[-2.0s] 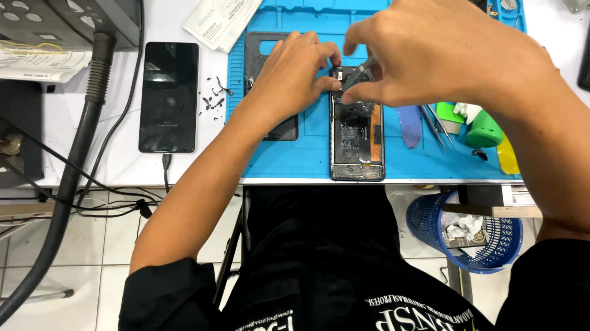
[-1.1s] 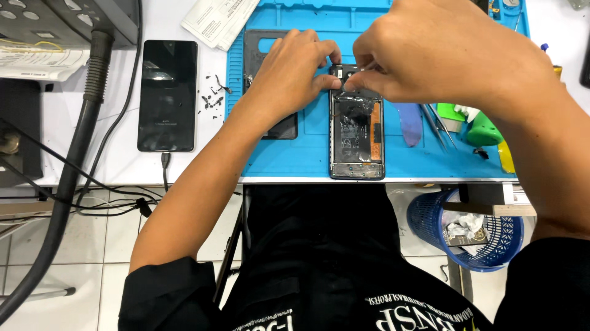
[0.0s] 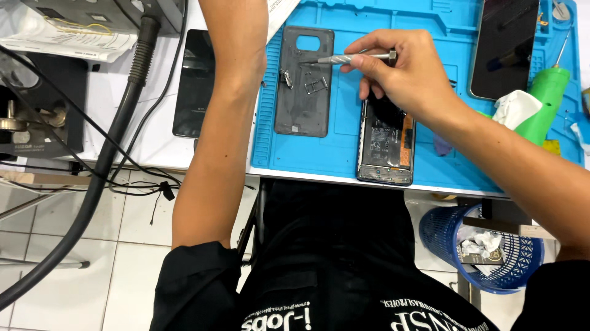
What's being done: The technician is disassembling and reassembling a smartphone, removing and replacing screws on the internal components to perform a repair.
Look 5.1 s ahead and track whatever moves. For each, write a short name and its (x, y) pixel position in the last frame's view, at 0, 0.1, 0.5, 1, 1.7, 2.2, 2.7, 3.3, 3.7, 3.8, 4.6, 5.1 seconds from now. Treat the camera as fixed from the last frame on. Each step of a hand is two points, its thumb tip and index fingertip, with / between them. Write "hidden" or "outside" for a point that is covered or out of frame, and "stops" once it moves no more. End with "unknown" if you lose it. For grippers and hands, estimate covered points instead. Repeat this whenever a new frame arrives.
silver precision screwdriver: (353, 59) (353, 61) (368, 60) (459, 57) (465, 67) (468, 65) (481, 60) (477, 69) (480, 63) (477, 63) (493, 58) (448, 100)
left hand: outside outside outside (387, 48)/(399, 41) (403, 48)/(388, 60) (404, 39)/(389, 57) (405, 46)/(390, 52) (406, 55)/(385, 59) (411, 47)/(394, 53) (407, 44)/(392, 52) (387, 36)/(389, 49) (379, 94)/(382, 76)
right hand: (350, 58)/(345, 61) (350, 61)/(345, 63) (365, 54)/(361, 64) (478, 45)/(479, 71) (482, 56)/(473, 75) (471, 69)/(471, 55) (493, 49)/(481, 53) (483, 65)/(473, 58) (488, 62)/(475, 52) (486, 61)/(474, 53) (503, 61)/(508, 51) (463, 101)/(450, 102)

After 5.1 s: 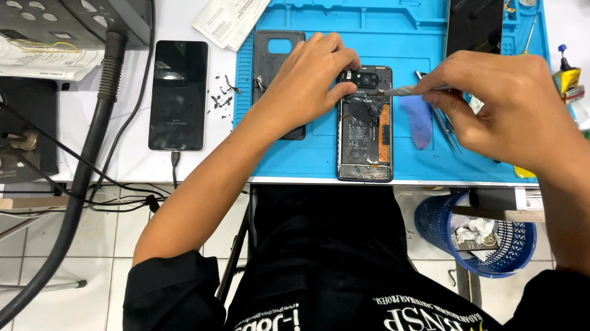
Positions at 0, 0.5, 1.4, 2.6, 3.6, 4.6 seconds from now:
silver precision screwdriver: (419, 90) (415, 92) (382, 80) (387, 76) (398, 67) (447, 81)
left hand: (355, 88)/(355, 70) (356, 89)/(355, 70) (354, 88)/(353, 72) (352, 89)/(352, 72) (354, 88)/(355, 70) (390, 90)/(382, 96)
right hand: (434, 89)/(421, 91) (429, 94)/(416, 94) (385, 64)/(442, 73) (388, 92)/(386, 58) (394, 77)/(403, 55) (435, 93)/(434, 76)

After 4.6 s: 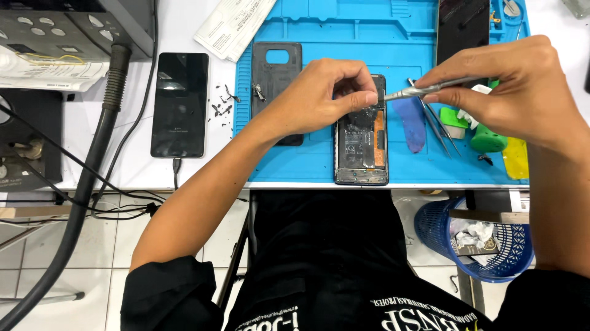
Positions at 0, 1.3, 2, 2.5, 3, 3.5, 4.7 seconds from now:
silver precision screwdriver: (433, 88) (443, 68) (461, 44) (423, 51) (419, 47) (417, 44) (414, 45)
left hand: (380, 97)/(373, 103) (362, 62)/(361, 71) (367, 91)/(365, 70) (344, 91)/(359, 81) stops
right hand: (423, 100)/(422, 84) (434, 76)/(442, 56) (463, 48)/(465, 33) (431, 51)/(430, 49) (424, 48)/(422, 46) (399, 70)/(404, 26) (392, 74)/(410, 25)

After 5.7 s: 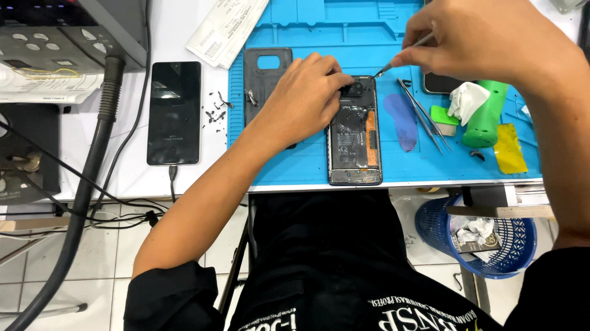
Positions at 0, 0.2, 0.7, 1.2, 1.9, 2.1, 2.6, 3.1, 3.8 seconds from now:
silver precision screwdriver: (410, 50) (425, 49) (426, 55) (439, 40) (434, 43) (431, 40) (375, 49) (357, 46) (348, 42)
left hand: (333, 91)/(351, 80) (358, 90)/(360, 71) (364, 80)/(358, 84) (354, 67)/(350, 74) (351, 60)/(344, 69) (352, 58)/(350, 65) (317, 78)/(303, 79) (335, 102)/(320, 80) (334, 102)/(320, 79)
right hand: (398, 60)/(421, 63) (406, 47)/(424, 58) (409, 54)/(415, 67) (432, 29)/(435, 41) (430, 40)/(426, 43) (433, 48)/(421, 32) (382, 49)/(377, 47) (361, 44)/(358, 43) (347, 53)/(350, 36)

